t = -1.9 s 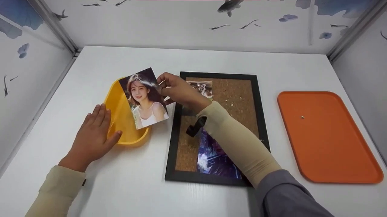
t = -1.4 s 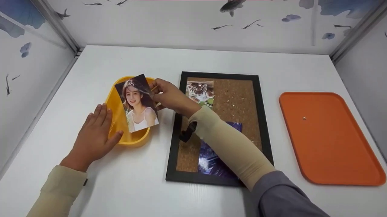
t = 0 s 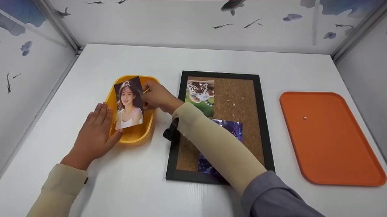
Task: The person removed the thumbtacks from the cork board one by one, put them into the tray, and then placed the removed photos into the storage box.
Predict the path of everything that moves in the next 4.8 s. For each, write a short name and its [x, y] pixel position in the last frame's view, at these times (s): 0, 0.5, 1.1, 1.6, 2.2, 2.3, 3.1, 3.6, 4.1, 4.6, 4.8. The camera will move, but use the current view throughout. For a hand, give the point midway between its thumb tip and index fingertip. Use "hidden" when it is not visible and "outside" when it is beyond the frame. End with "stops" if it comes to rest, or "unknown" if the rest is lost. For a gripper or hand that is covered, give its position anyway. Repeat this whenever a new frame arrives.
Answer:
photo of a woman in a white top: [129, 103] [131, 106] [130, 108] [127, 112] [129, 117] stops
right hand: [143, 97] [142, 99] [142, 102] [142, 103] [142, 102] [142, 103] [141, 118] [156, 118] [178, 115] [203, 105] [210, 101]

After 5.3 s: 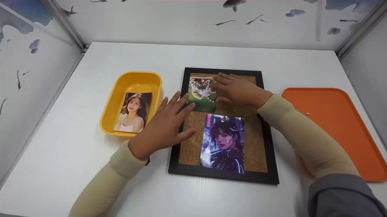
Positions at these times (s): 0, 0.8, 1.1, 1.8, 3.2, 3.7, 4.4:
left hand: [198, 119] [213, 105] [210, 106] [207, 104] [210, 110] stops
right hand: [217, 97] [208, 89] [208, 86] [204, 84] [203, 77] [204, 81] [205, 83]

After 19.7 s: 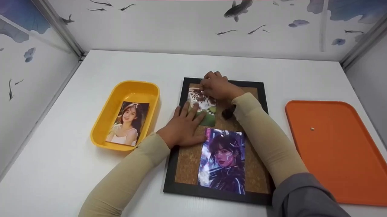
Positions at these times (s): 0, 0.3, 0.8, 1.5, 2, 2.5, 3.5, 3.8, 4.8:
silver thumbtack: [202, 92] [202, 92] [202, 91] [202, 91] [202, 90] [204, 91] [227, 96] [239, 99] [296, 123]
right hand: [205, 93] [206, 93] [206, 93] [206, 94] [205, 92] [207, 94] [230, 101] [246, 103] [298, 125]

